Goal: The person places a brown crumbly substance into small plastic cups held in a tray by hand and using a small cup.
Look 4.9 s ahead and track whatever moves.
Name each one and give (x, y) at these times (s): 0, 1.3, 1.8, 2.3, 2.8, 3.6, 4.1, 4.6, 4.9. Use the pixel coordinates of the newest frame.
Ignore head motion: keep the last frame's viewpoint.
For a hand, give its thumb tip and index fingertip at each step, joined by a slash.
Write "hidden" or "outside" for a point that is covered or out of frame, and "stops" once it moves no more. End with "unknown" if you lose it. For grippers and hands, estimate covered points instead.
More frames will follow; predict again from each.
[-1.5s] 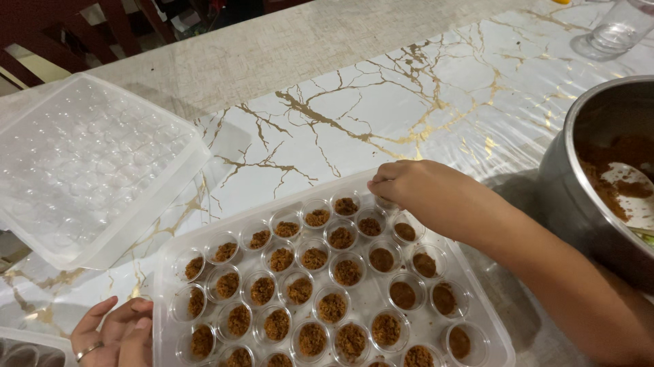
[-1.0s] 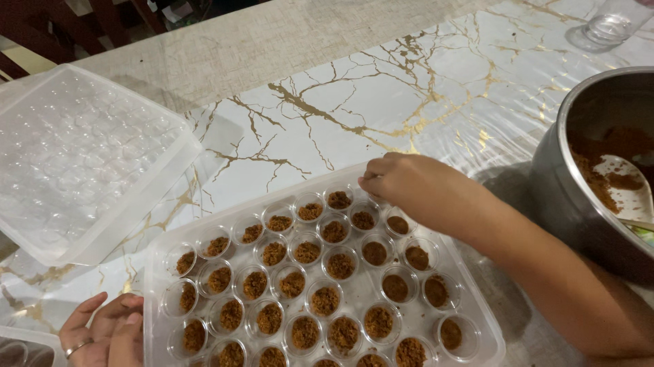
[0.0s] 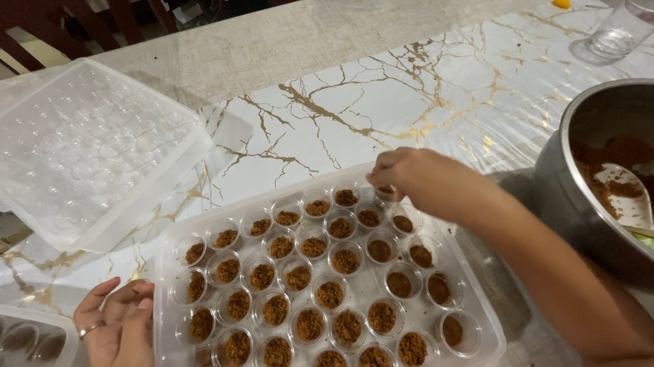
right hand: (401, 186)/(367, 182) (416, 184)/(379, 180) (412, 188)/(378, 181) (400, 193)/(387, 186) (398, 188)/(386, 186) (398, 185)/(380, 185) (388, 186)/(379, 187) (400, 185)/(376, 178) (419, 180)/(378, 168)

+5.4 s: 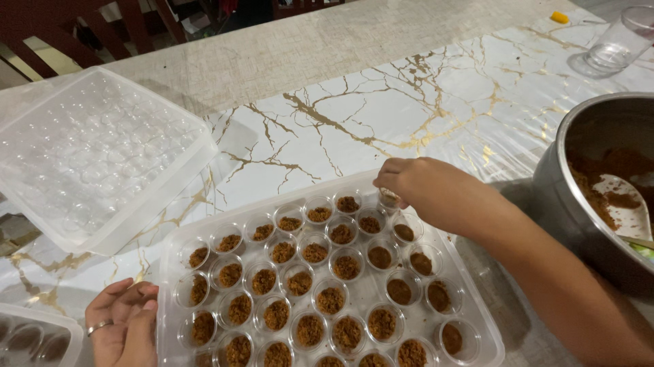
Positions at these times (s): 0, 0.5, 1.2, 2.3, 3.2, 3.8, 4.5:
small clear plastic tamping cup: (389, 197) (387, 201) (386, 197) (364, 233) (366, 232) (367, 236) (367, 229)
right hand: (418, 193)/(379, 188) (394, 200)/(380, 196) (420, 194)/(375, 178) (384, 235)/(354, 225) (389, 231)/(354, 219) (377, 228)/(357, 225) (382, 224)/(356, 203)

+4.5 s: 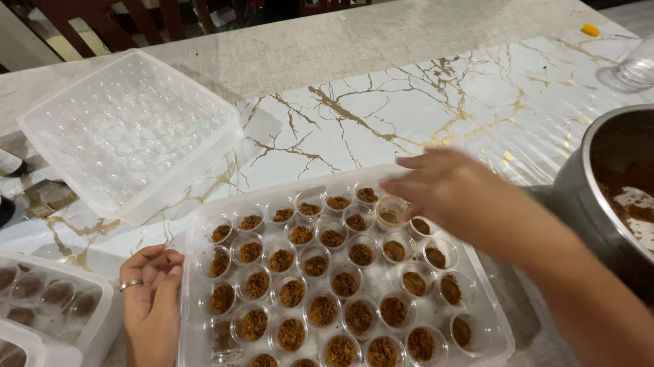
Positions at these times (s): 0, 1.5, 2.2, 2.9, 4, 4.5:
small clear plastic tamping cup: (390, 212) (393, 211) (389, 213) (390, 214) (389, 212) (396, 180)
left hand: (175, 271)/(158, 249) (176, 270)/(168, 251) stops
right hand: (405, 209)/(381, 186) (404, 207)/(382, 199) (404, 217)/(370, 210) (412, 218)/(378, 209) (411, 221)/(371, 207) (415, 186)/(382, 169)

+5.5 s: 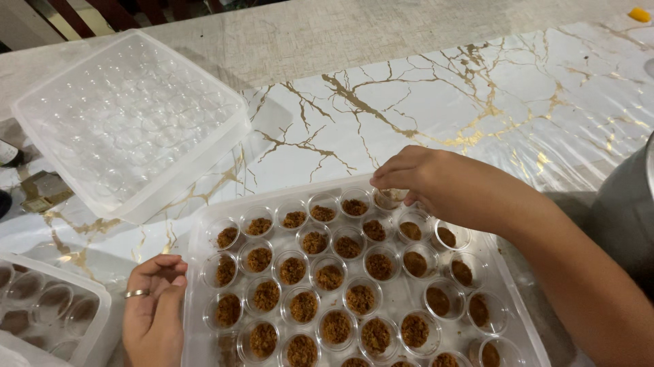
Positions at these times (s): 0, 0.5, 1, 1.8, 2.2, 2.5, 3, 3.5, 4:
right hand: (419, 194)/(371, 184) (408, 198)/(378, 193) (406, 197)/(379, 192) (415, 200)/(385, 190) (418, 201)/(386, 193) (413, 204)/(382, 195) (418, 201)/(388, 187) (421, 199)/(389, 188) (411, 206)/(389, 196)

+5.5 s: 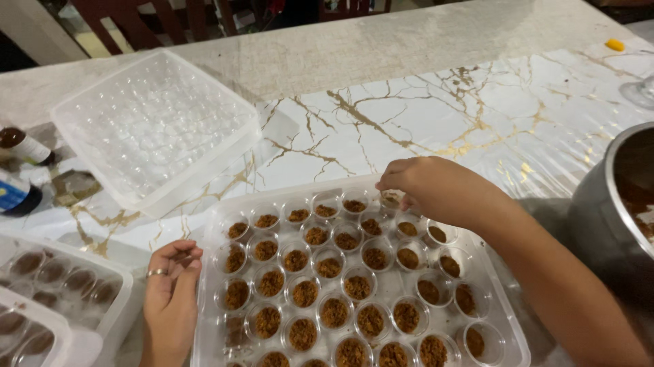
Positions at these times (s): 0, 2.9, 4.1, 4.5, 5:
left hand: (194, 265)/(190, 247) (181, 262)/(166, 242) (196, 267)/(180, 241) (198, 267)/(179, 243) (198, 270)/(175, 245)
right hand: (413, 197)/(382, 190) (404, 228)/(388, 189) (414, 210)/(389, 177) (442, 201)/(413, 139) (446, 187)/(415, 132)

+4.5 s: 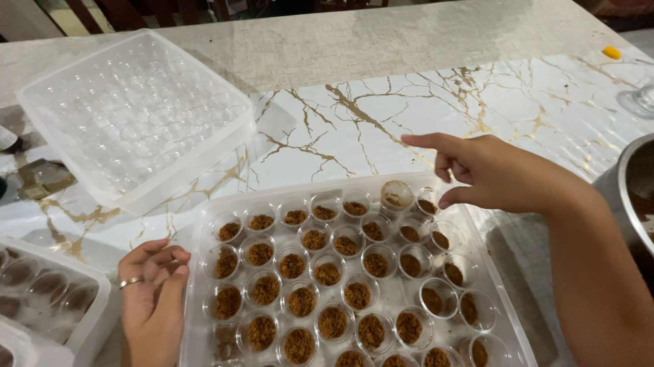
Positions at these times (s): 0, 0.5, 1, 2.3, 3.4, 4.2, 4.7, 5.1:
small clear plastic tamping cup: (395, 196) (395, 196) (399, 195) (401, 199) (402, 195) (403, 204) (498, 236) hidden
right hand: (439, 209)/(410, 144) (443, 195)/(413, 137) (425, 200)/(379, 182) (422, 195)/(384, 189) (415, 189)/(381, 180) (417, 193)/(382, 187) (486, 238)/(457, 201) outside/(458, 345)

